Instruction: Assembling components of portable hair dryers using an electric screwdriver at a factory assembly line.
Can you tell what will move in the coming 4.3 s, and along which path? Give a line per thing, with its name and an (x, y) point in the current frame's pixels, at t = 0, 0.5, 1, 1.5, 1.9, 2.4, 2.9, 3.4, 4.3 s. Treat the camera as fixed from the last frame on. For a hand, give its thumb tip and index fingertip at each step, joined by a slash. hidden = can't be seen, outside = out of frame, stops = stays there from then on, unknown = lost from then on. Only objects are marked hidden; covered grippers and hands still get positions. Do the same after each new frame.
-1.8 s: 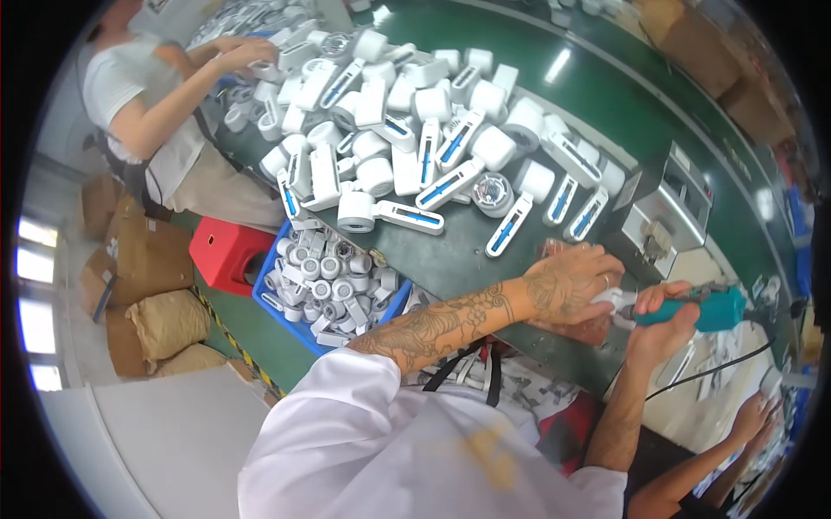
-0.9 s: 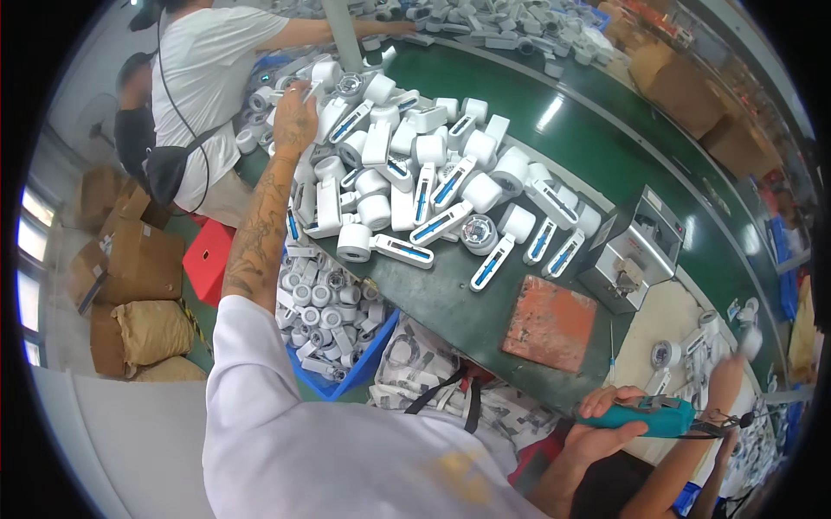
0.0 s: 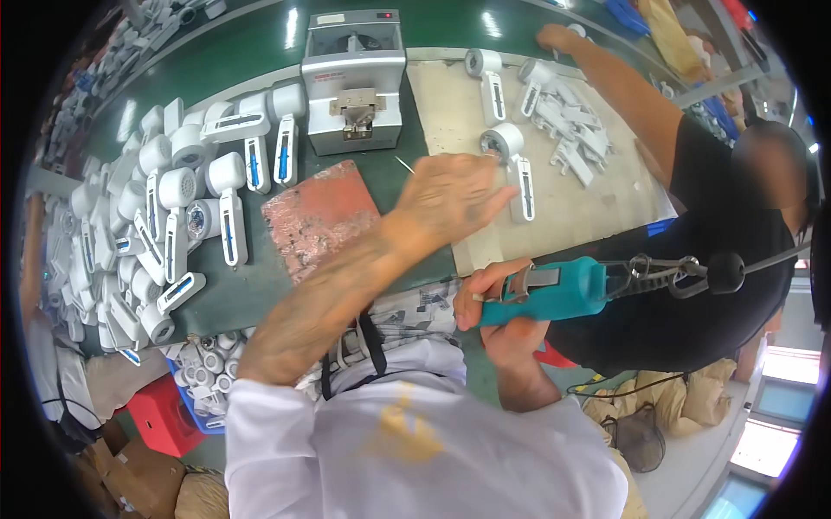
teal electric screwdriver: (545, 292) (565, 290) (487, 180) (383, 34) (400, 63) (413, 89) (397, 97) (395, 29) (424, 110)
white portable hair dryer: (515, 169) (490, 177) (370, 208) (365, 202) (363, 203) (374, 200) (357, 202) (366, 199) (372, 194)
left hand: (510, 192)/(484, 179) (488, 193)/(482, 170) (361, 225)/(360, 204) (369, 216)/(359, 187) (366, 221)/(348, 190) (370, 220)/(352, 184) (364, 218)/(346, 189) (360, 214)/(350, 188) (364, 213)/(355, 181)
right hand: (530, 336)/(467, 276) (554, 294)/(505, 274) (497, 209)/(419, 176) (350, 40)/(345, 54) (366, 60)/(351, 80) (369, 105)/(359, 121) (349, 122)/(349, 132) (360, 30)/(354, 45) (394, 125)/(377, 128)

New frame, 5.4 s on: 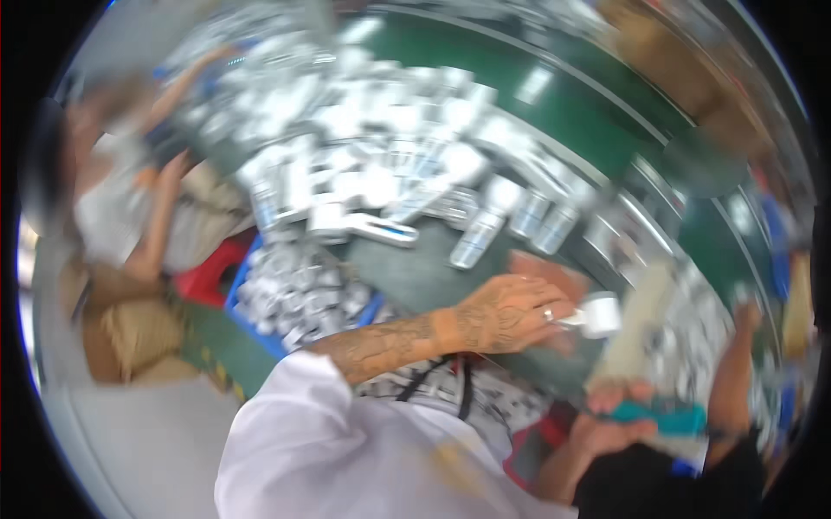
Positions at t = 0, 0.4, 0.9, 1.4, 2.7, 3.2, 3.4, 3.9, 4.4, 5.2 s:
teal electric screwdriver: (653, 416) (629, 391) (618, 391) (615, 378) (635, 380) (676, 340) (692, 267) (670, 232) (665, 277) (680, 252)
white portable hair dryer: (574, 317) (236, 113) (239, 64) hidden hidden hidden hidden hidden hidden hidden
white portable hair dryer: hidden (651, 343) (651, 343) (651, 343) (596, 321) (578, 317) (577, 316) (575, 308) stops
left hand: (554, 329)/(567, 313) (235, 127)/(225, 114) (233, 83)/(232, 69) (272, 42)/(292, 24) (572, 323)/(583, 307) (565, 320)/(570, 304) (564, 316)/(569, 296) (563, 319)/(569, 295) (565, 320)/(569, 293) (563, 313)/(569, 288)
right hand: (652, 427)/(634, 389) (637, 406)/(612, 365) (618, 408)/(594, 368) (598, 391)/(579, 351) (621, 382)/(611, 364) (684, 348)/(648, 296) (696, 263)/(665, 233) (661, 216)/(635, 217) (659, 271)/(629, 257) (670, 233)/(645, 225)

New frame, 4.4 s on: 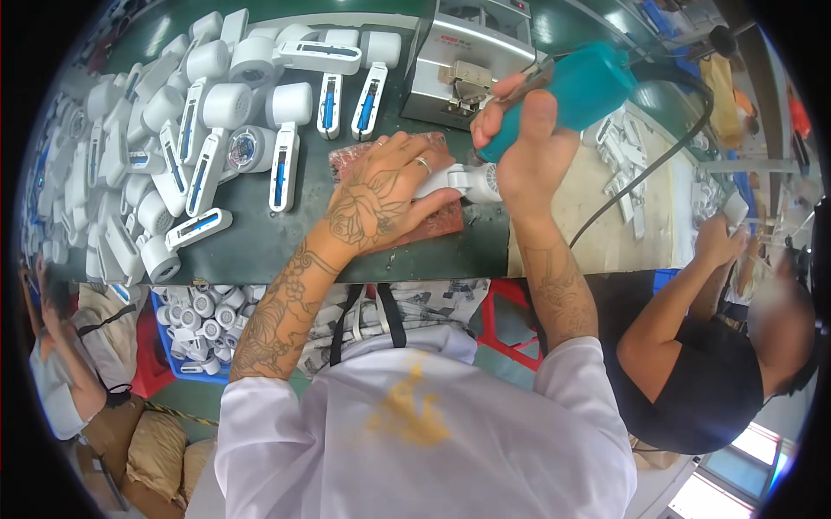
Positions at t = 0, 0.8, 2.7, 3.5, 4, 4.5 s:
teal electric screwdriver: (561, 97) (571, 59) (611, 231) (577, 267) (612, 276) (616, 302)
white portable hair dryer: (451, 182) (452, 179) (447, 203) (102, 213) (112, 217) (112, 217)
left hand: (451, 196)/(442, 162) (444, 188)/(439, 156) (439, 219)/(437, 188) (130, 213)/(114, 204) (468, 156)/(460, 117) (581, 108)/(562, 89)
right hand: (546, 91)/(497, 89) (544, 37)/(504, 41) (629, 238)/(570, 183) (595, 291)/(539, 237) (605, 307)/(554, 242) (601, 325)/(571, 270)

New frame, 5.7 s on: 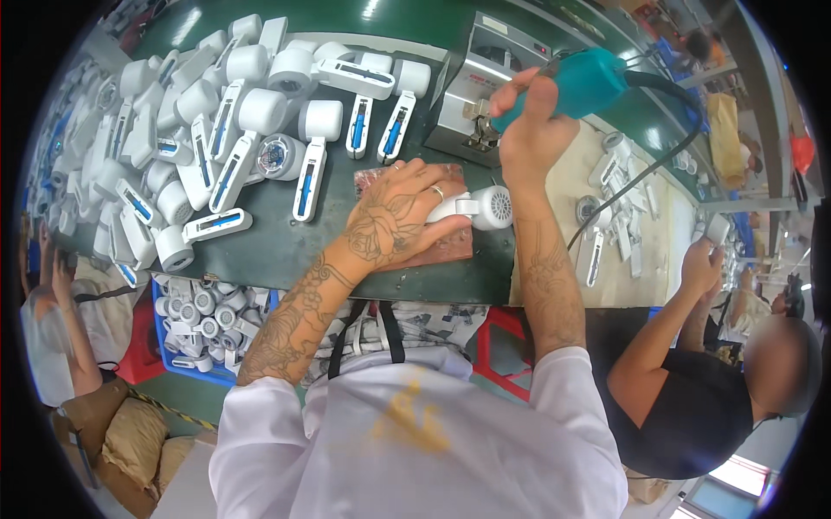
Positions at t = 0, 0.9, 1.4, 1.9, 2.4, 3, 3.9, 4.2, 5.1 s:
teal electric screwdriver: (565, 88) (560, 142) (573, 121) (560, 94) (575, 171) (568, 181) (590, 294) (591, 307) (612, 334)
white portable hair dryer: (461, 208) (460, 209) (461, 205) (461, 207) (463, 206) (461, 204) (96, 235) hidden hidden
left hand: (464, 221)/(458, 190) (464, 222)/(456, 188) (461, 218)/(454, 184) (449, 213)/(450, 189) (454, 212)/(460, 183) (456, 213)/(458, 186) (94, 226)/(90, 236) (70, 210)/(67, 196) (572, 182)/(563, 157)
right hand: (549, 75)/(518, 78) (543, 139)/(505, 142) (557, 103)/(515, 102) (544, 79)/(510, 91) (565, 165)/(514, 151) (554, 185)/(518, 171) (612, 306)/(558, 264) (587, 328)/(539, 280) (602, 346)/(573, 307)

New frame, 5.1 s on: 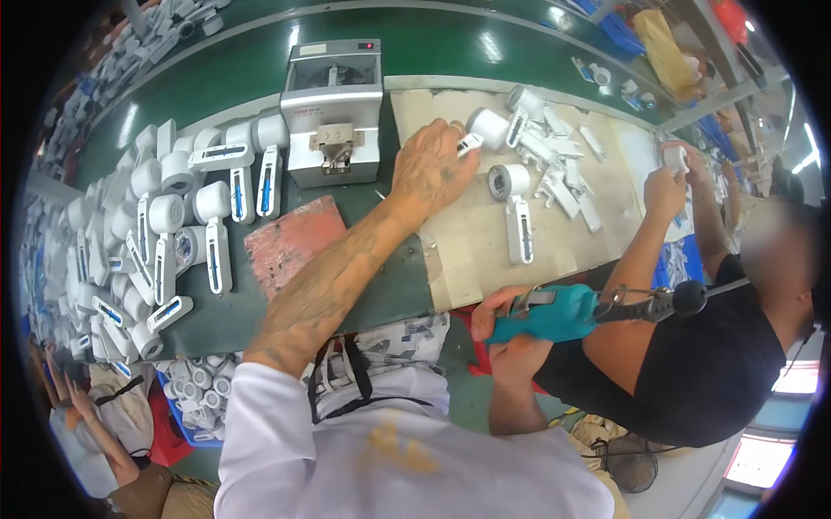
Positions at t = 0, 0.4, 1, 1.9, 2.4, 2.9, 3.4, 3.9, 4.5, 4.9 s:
teal electric screwdriver: (543, 317) (496, 212) (354, 74) (356, 135) (381, 100) (348, 80) (376, 163) (381, 164) (480, 273) (467, 284)
white portable hair dryer: (469, 141) (344, 238) (342, 234) (340, 235) (345, 233) (344, 233) (343, 233) (340, 233) (335, 268) (108, 333)
left hand: (469, 158)/(452, 135) (336, 251)/(331, 229) (345, 248)/(337, 221) (342, 248)/(330, 218) (338, 244)/(332, 223) (330, 243)/(330, 220) (332, 240)/(333, 214) (333, 241)/(330, 217) (328, 294)/(312, 269) (121, 345)/(118, 333)
right hand: (523, 338)/(491, 297) (525, 227)/(438, 184) (319, 78)/(326, 95) (329, 144)/(328, 159) (352, 91)/(335, 107) (321, 81)/(322, 102) (352, 176)/(342, 166) (353, 191)/(349, 188) (532, 278)/(442, 240) (492, 297)/(426, 261)

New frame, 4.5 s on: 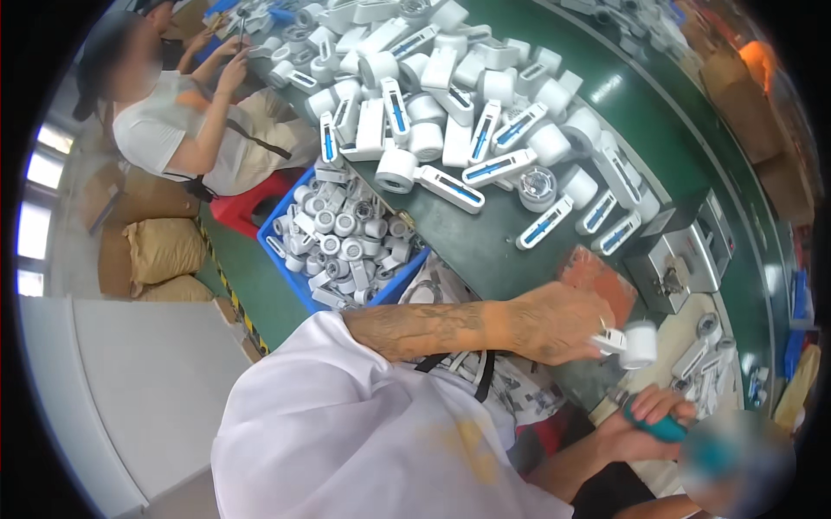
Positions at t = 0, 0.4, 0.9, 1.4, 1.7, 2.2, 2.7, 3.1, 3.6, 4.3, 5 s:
teal electric screwdriver: (675, 435) (661, 432) (650, 425) (648, 437) (653, 430) (647, 462) (662, 456) (735, 371) (739, 279) (718, 313) (736, 313)
white portable hair dryer: (613, 341) (396, 123) (433, 55) (486, 71) (503, 73) (519, 71) (534, 69) stops
white portable hair dryer: (697, 346) (697, 346) (697, 346) (697, 346) (697, 346) (707, 338) (686, 352) (624, 319) stops
left hand: (594, 349)/(603, 325) (392, 146)/(392, 132) (433, 82)/(417, 63) (486, 91)/(465, 61) (497, 88)/(479, 48) (702, 363)/(700, 331) (677, 354)/(686, 342) (618, 314)/(627, 300) (615, 329)/(631, 307) stops
right hand: (688, 458)/(680, 403) (666, 450)/(652, 398) (653, 449)/(638, 396) (644, 459)/(631, 407) (644, 442)/(634, 394) (632, 475)/(630, 427) (655, 460)/(649, 422) (737, 374)/(720, 326) (739, 269)/(716, 257) (718, 310)/(690, 285) (739, 299)/(711, 274)

